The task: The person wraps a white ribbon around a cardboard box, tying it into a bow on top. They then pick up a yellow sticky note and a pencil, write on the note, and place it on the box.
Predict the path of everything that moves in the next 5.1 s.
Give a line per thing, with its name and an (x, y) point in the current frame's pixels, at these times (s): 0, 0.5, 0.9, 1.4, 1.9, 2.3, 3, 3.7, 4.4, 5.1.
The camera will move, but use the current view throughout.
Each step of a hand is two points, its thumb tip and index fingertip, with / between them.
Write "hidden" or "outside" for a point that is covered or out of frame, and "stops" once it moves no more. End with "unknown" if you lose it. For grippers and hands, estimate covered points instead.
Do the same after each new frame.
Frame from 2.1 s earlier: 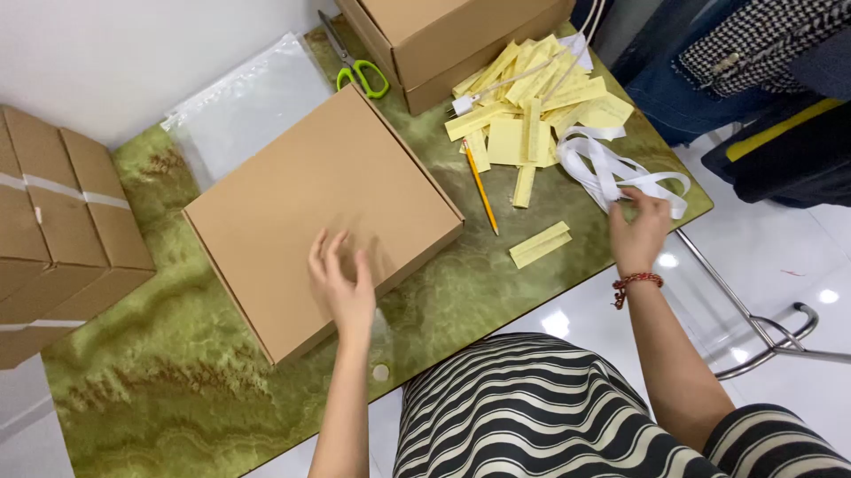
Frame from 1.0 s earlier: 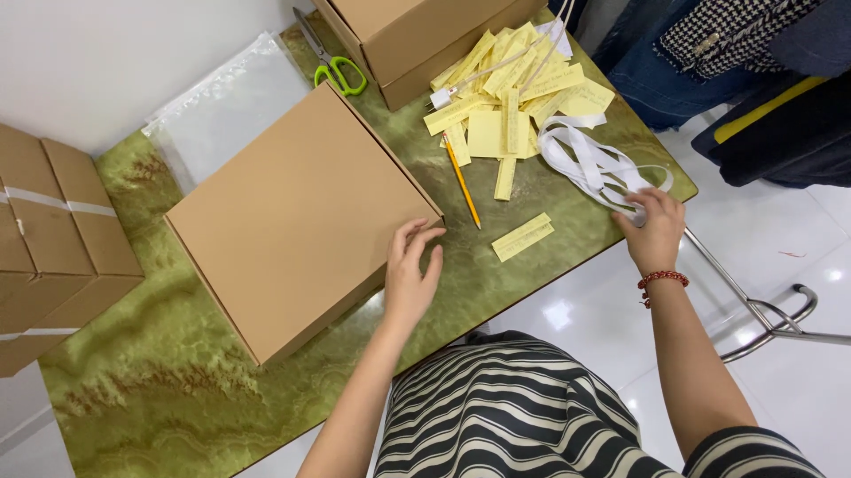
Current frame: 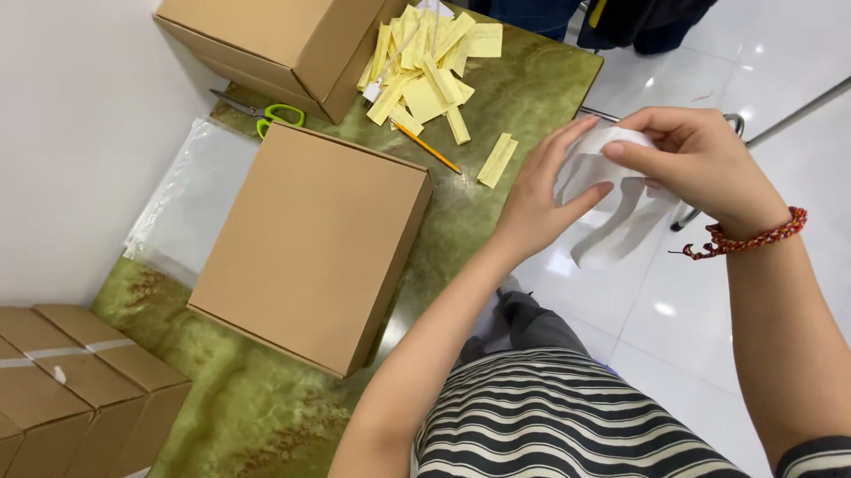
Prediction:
white ribbon: (614, 179) (593, 223) (648, 226) (656, 240) (681, 218) (709, 185) (622, 238) (577, 231) (543, 238) (553, 247)
left hand: (608, 187)/(595, 122) (564, 220)/(578, 207) (579, 223)/(594, 194) (659, 223)/(678, 190) (580, 200)/(581, 160) (641, 293)/(653, 275) (553, 279)/(554, 274) (580, 241)/(571, 229) (540, 266)/(525, 262) (551, 234)/(551, 239)
right hand: (607, 148)/(605, 153) (604, 251)/(612, 238) (720, 238)/(755, 254) (648, 213)/(640, 228) (698, 204)/(684, 206) (762, 114)/(790, 106) (746, 162)/(753, 149) (575, 213)/(586, 223) (553, 210)/(563, 219) (543, 230)/(548, 240)

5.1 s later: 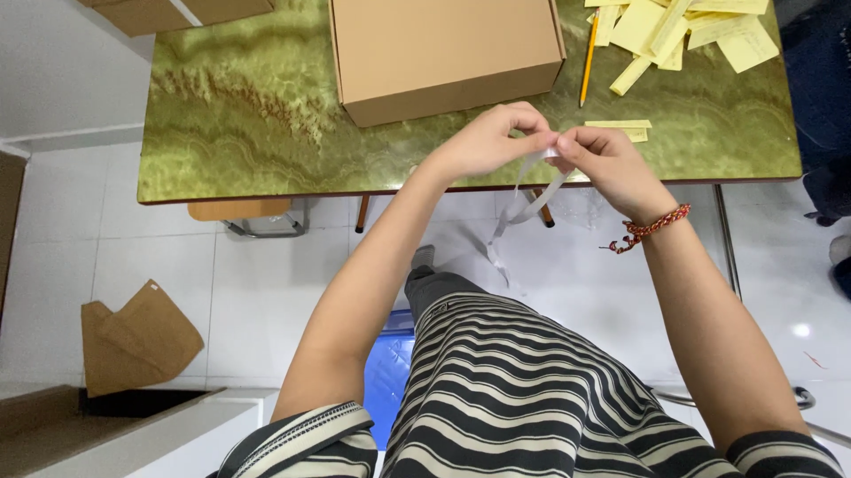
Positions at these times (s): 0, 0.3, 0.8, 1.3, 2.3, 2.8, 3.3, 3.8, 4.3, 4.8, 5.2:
white ribbon: (545, 159) (534, 133) (480, 100) (414, 42) (411, 48) (405, 39) (412, 45) (416, 43) outside outside (492, 12)
flat brown cardboard box: (447, 46) (447, 46) (447, 46) (447, 46) (447, 46) (447, 46) (426, 69) (433, 73) (443, 47) outside outside
left hand: (555, 141)/(552, 152) (506, 140)/(493, 153) (378, 116)/(369, 129) (301, 47)/(296, 62) (305, 51)/(302, 67) (296, 32)/(297, 49) (301, 35)/(307, 48) (299, 37)/(305, 51) (271, 6)/(275, 8) outside outside/(301, 7)
right hand: (555, 138)/(549, 156) (566, 122)/(571, 133) (585, 77)/(594, 81) (525, 33)/(538, 44) (514, 36)/(520, 51) (511, 36)/(514, 50) (513, 54)/(512, 58) (521, 52)/(514, 55) (538, 28)/(537, 25) outside outside

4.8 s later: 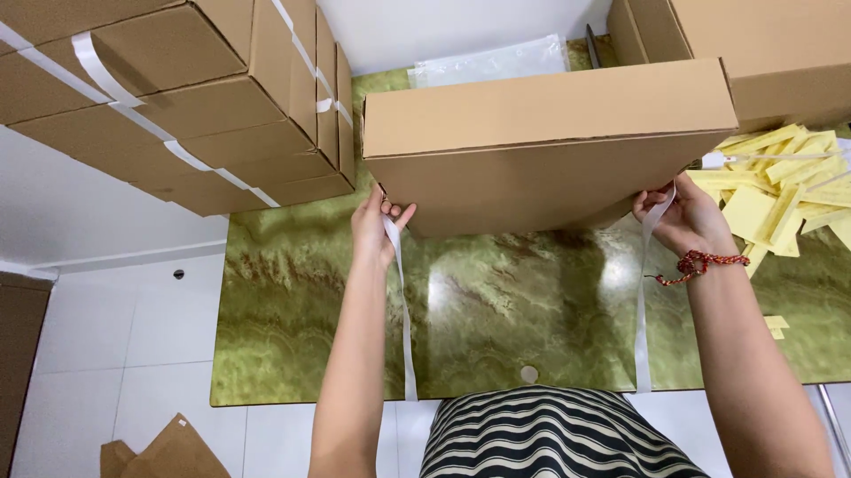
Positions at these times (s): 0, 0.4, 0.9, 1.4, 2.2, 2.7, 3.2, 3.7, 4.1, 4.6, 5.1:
white ribbon: (648, 232) (630, 235) (550, 236) (527, 239) (530, 240) (528, 241) (534, 247) (527, 248) (519, 248) (529, 245) (518, 238)
left hand: (375, 185)/(381, 196) (401, 210)/(403, 212) (466, 231)/(463, 227) (537, 234)/(527, 234) (538, 230)/(531, 235) (533, 237)/(526, 240) (519, 252)/(533, 236) (504, 254)/(506, 249) (488, 272)/(508, 261) (562, 91)/(566, 68) outside
right hand: (665, 168)/(671, 177) (659, 186)/(643, 199) (555, 222)/(540, 218) (512, 242)/(516, 256) (533, 236)/(531, 244) (534, 246)/(539, 254) (550, 256)/(544, 254) (535, 250)/(543, 252) (535, 241)/(540, 248) (532, 236)/(537, 248) (527, 239)/(527, 247)

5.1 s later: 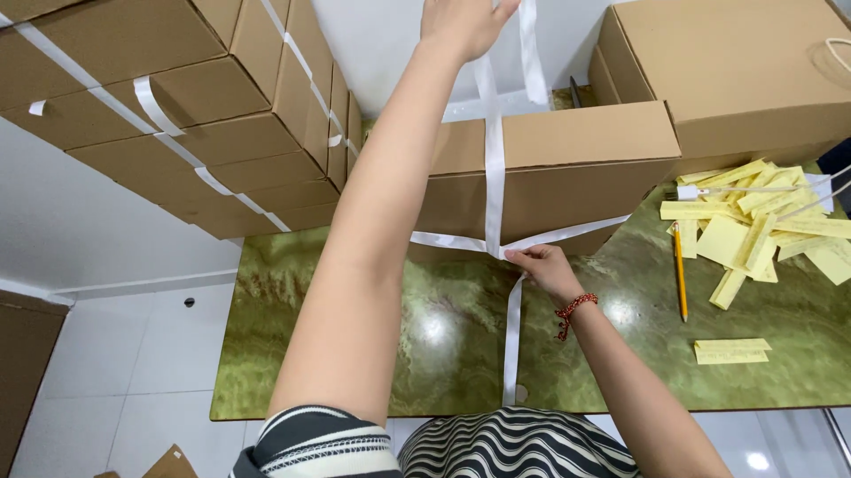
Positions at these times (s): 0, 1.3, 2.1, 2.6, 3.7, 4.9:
white ribbon: (496, 248) (494, 232) (500, 234) (496, 231) (471, 263) (458, 258)
flat brown cardboard box: (532, 179) (532, 179) (532, 179) (521, 181) (504, 210) (466, 310)
left hand: (510, 6)/outside (497, 196)/(497, 197) (501, 126)/(489, 136) (516, 145)/(506, 112) (432, 218)/(431, 134) (414, 357)/(434, 299)
right hand: (506, 253)/(508, 261) (495, 236)/(497, 245) (498, 251)/(498, 259) (489, 253)/(488, 258) (526, 301)/(534, 297) (526, 125)/(493, 127)

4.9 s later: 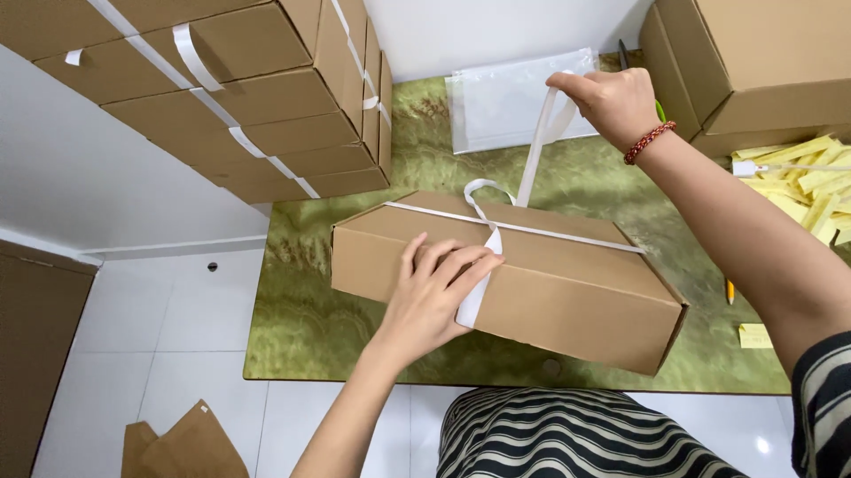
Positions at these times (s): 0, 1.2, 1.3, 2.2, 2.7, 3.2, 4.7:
white ribbon: (505, 222) (532, 225) (532, 224) (533, 223) (536, 223) (538, 225) (532, 237)
flat brown cardboard box: (508, 276) (533, 228) (534, 228) (533, 228) (535, 224) (537, 228) (538, 233)
left hand: (465, 319)/(495, 258) (535, 304)/(535, 281) (530, 301)/(534, 277) (420, 231)/(411, 231) (425, 224)/(427, 229) (442, 225)/(422, 213) (517, 113)/(505, 102)
right hand: (588, 80)/(553, 81) (548, 260)/(538, 246) (547, 276)/(536, 268) (650, 228)/(641, 239) (645, 213)/(635, 238) (650, 209)/(650, 219) (552, 235)/(541, 214)

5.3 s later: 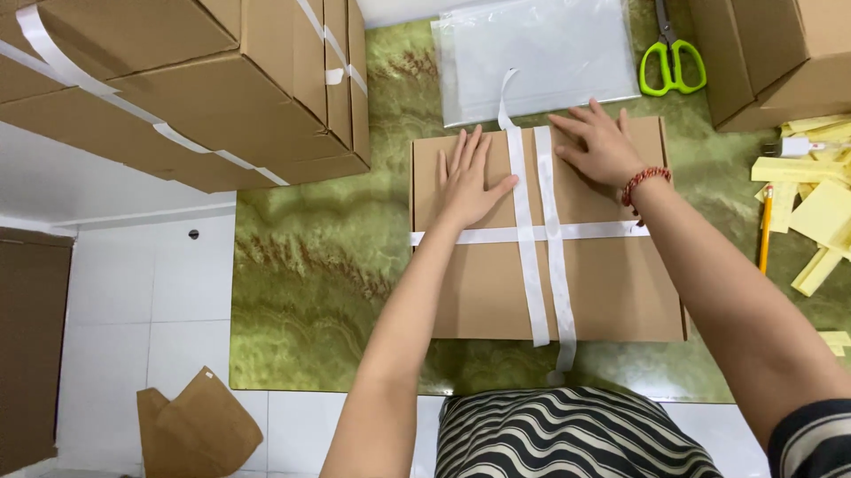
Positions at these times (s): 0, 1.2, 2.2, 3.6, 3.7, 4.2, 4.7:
white ribbon: (537, 232) (531, 240) (550, 291) (551, 295) (556, 295) (547, 286) (546, 284)
left hand: (517, 176)/(489, 137) (522, 191)/(492, 141) (536, 232)/(502, 182) (541, 241)/(517, 191) (538, 233)/(515, 192) (567, 247)/(559, 245) (544, 239)/(532, 211)
right hand: (555, 152)/(549, 122) (548, 140)/(545, 140) (556, 191)/(548, 193) (562, 360)/(563, 358) (572, 330)/(568, 321) (566, 215)/(565, 216) (554, 236)/(552, 230)

